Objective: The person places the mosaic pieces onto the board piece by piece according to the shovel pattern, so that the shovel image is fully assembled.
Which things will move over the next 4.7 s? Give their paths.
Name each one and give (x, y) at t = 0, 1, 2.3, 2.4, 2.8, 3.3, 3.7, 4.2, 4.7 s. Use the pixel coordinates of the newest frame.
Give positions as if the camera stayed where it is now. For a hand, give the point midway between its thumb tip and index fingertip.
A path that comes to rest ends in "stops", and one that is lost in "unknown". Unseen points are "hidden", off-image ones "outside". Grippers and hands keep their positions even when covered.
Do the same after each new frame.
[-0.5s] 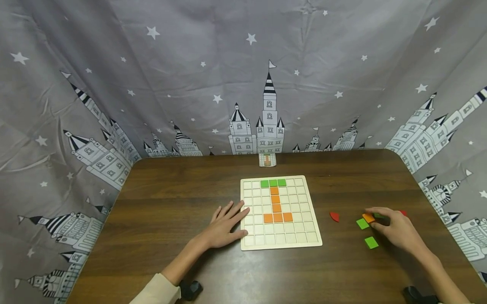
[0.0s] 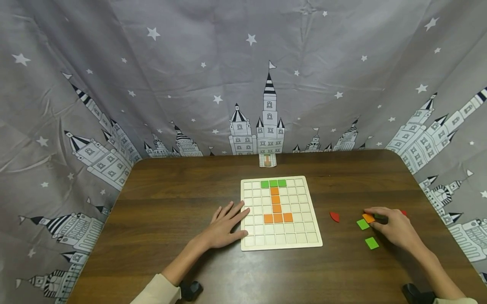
orange square tile: (368, 218) (350, 212) (282, 228) stops
right hand: (357, 217) (340, 212) (272, 226) (272, 227) (270, 228) (269, 228) (270, 228) (273, 226) (309, 215)

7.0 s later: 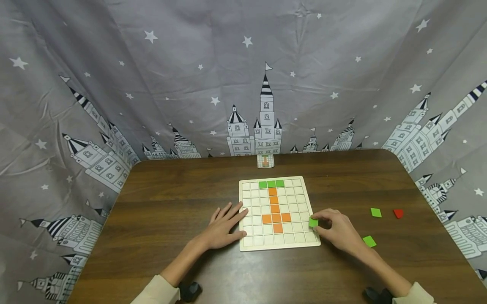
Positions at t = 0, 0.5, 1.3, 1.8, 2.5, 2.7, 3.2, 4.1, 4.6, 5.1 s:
green square tile: (314, 223) (293, 227) (288, 228) stops
green square tile: (370, 241) (370, 241) (370, 241) (370, 241) (370, 241) (370, 241) (370, 241) (369, 243) (359, 240) (330, 233)
right hand: (303, 222) (284, 227) (279, 227) (279, 227) (310, 222) (327, 223) (352, 237) (356, 241) (347, 239) (318, 232)

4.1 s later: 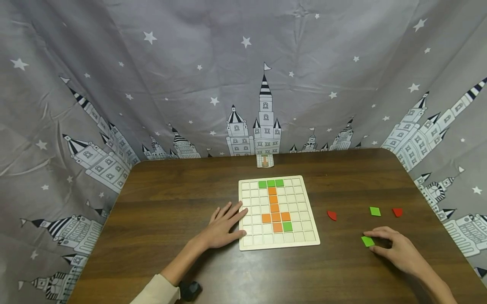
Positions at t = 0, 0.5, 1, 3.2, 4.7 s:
green square tile: (368, 241) (358, 239) (329, 231) (268, 229) (267, 228)
right hand: (355, 240) (346, 238) (318, 231) (257, 230) (258, 228)

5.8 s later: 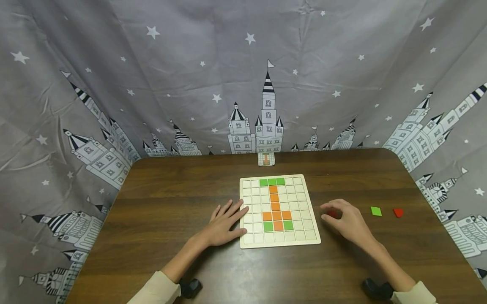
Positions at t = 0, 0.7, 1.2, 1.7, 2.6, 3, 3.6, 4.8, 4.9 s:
green square tile: (376, 211) (376, 211) (376, 211) (376, 211) (372, 215) (363, 214) (325, 218) (282, 237) (282, 237)
right hand: (312, 211) (344, 210) (365, 212) (368, 213) (363, 215) (353, 214) (316, 216) (272, 236) (272, 236)

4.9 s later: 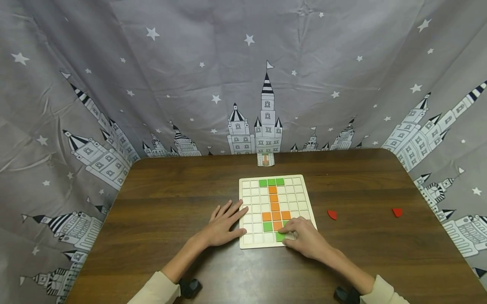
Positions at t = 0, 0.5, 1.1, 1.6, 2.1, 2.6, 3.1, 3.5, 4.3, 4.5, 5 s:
red quarter-circle tile: (333, 215) (333, 215) (333, 215) (333, 215) (333, 215) (333, 215) (333, 215) (332, 216) (314, 217) (303, 220) (278, 231)
right hand: (271, 236) (270, 237) (270, 237) (270, 237) (276, 234) (310, 218) (324, 216) (323, 216) (305, 217) (294, 219) (268, 230)

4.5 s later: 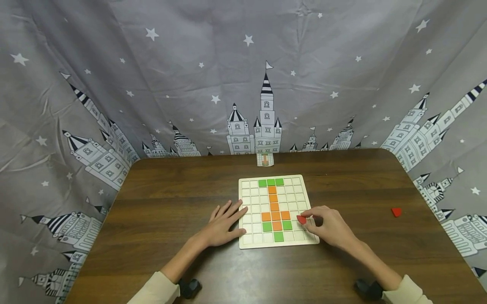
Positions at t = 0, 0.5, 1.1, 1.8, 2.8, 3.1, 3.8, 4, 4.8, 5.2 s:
red quarter-circle tile: (302, 220) (278, 231) (272, 238) stops
right hand: (293, 219) (267, 230) (263, 238) (261, 238) (258, 236) (259, 238) (294, 220) (314, 215) (373, 207) (383, 210)

